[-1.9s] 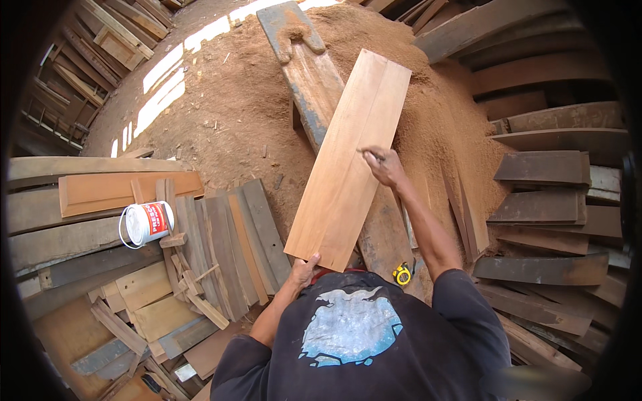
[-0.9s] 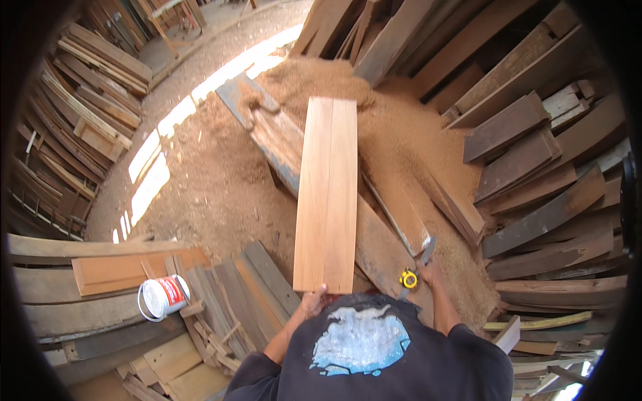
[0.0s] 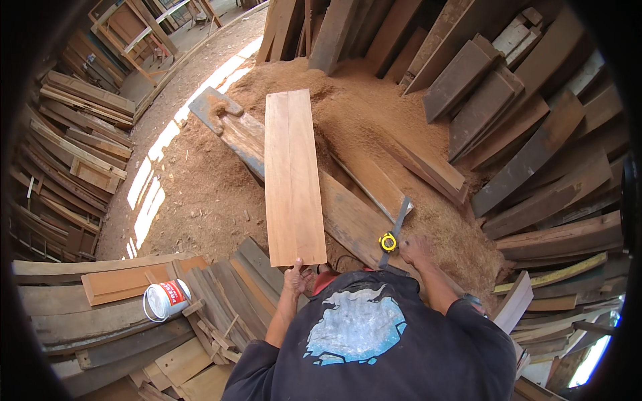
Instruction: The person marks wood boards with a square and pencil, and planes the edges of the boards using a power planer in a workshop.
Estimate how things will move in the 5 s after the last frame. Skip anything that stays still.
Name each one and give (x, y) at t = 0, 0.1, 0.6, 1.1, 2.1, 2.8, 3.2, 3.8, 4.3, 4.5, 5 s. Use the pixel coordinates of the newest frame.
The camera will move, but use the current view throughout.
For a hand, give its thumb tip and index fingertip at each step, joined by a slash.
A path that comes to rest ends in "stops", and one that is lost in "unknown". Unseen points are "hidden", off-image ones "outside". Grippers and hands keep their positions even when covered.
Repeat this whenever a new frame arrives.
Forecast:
yellow tape measure: (388, 242) (388, 242) (388, 242) (389, 239) hidden (424, 289) stops
left hand: (299, 258)/(304, 261) (301, 260)/(307, 265) (275, 230)/(267, 229) (284, 223)/(275, 218) (279, 220)/(278, 218) (285, 207)/(276, 201) (268, 207)/(290, 212) (272, 207)/(295, 210) (265, 214)/(282, 220) (275, 233)/(284, 234) (304, 240)/(306, 240)
right hand: (402, 243)/(410, 244) (401, 242)/(409, 244) (409, 272)/(417, 273) (377, 249)/(390, 236) (415, 275)/(434, 272) (315, 256)/(325, 257) (319, 259)/(323, 260) (322, 258)/(326, 258) (330, 260)/(341, 257) (352, 258)/(358, 255) (397, 258)/(404, 251)

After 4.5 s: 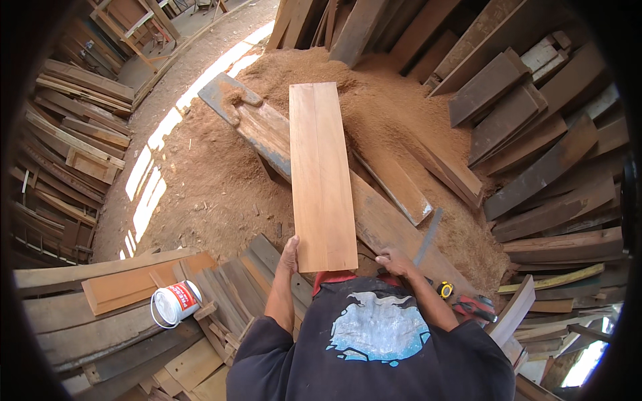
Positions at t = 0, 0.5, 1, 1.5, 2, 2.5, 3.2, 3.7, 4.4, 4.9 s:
wide light wooden board: (322, 177) (323, 182) (329, 174) (331, 164) (328, 163) (334, 145) (286, 98) hidden hidden hidden
left hand: (297, 235)/(305, 235) (326, 241)/(327, 241) (329, 264)/(319, 261) (261, 281)/(261, 286) (276, 268)/(276, 270) (249, 260)/(254, 264) (229, 240)/(238, 243) (190, 238)/(199, 235) (120, 219)/(128, 213) (106, 211)/(112, 207)
right hand: (377, 260)/(381, 256) (419, 260)/(424, 252) (362, 214)/(371, 195) (321, 206)/(341, 179) (319, 208)/(340, 180) (332, 203)/(343, 184) (240, 163)/(249, 159) (174, 172)/(180, 172) (150, 167)/(153, 165) (107, 209)/(112, 207)

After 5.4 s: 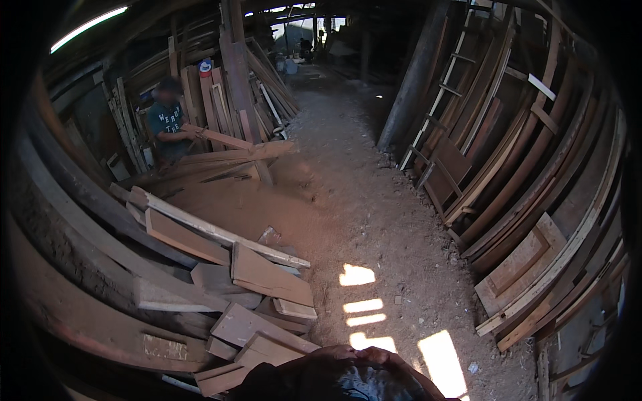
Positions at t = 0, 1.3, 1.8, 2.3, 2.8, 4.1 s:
left hand: (361, 358)/(360, 362) (380, 218)/(381, 226) (342, 199)/(345, 203) (353, 189)/(352, 196) (332, 169)/(332, 176) (329, 159)/(330, 165)
right hand: (358, 354)/(356, 358) (379, 205)/(383, 216) (395, 194)/(397, 198) (387, 168)/(390, 170) (343, 158)/(345, 160) (328, 157)/(327, 159)

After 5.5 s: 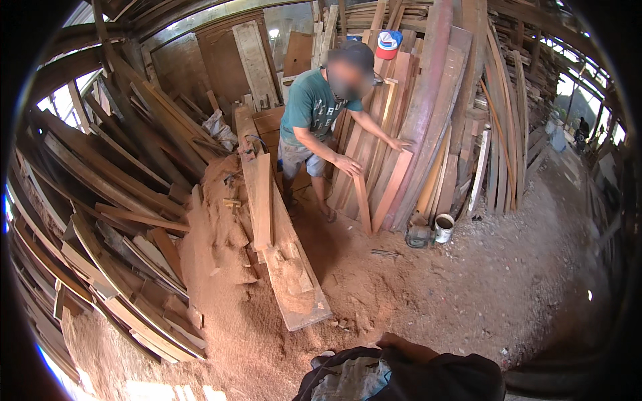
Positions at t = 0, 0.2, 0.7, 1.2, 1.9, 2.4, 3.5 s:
left hand: (317, 354)/(314, 356) (313, 354)/(311, 357) (206, 288)/(198, 287) (257, 321)/(253, 313) (330, 328)/(342, 322) (334, 334)/(348, 335) (330, 335)/(343, 333)
right hand: (374, 346)/(380, 346) (374, 344)/(379, 345) (368, 330)/(375, 333) (364, 343)/(371, 342) (326, 325)/(321, 332) (332, 332)/(328, 339) (330, 333)/(326, 340)

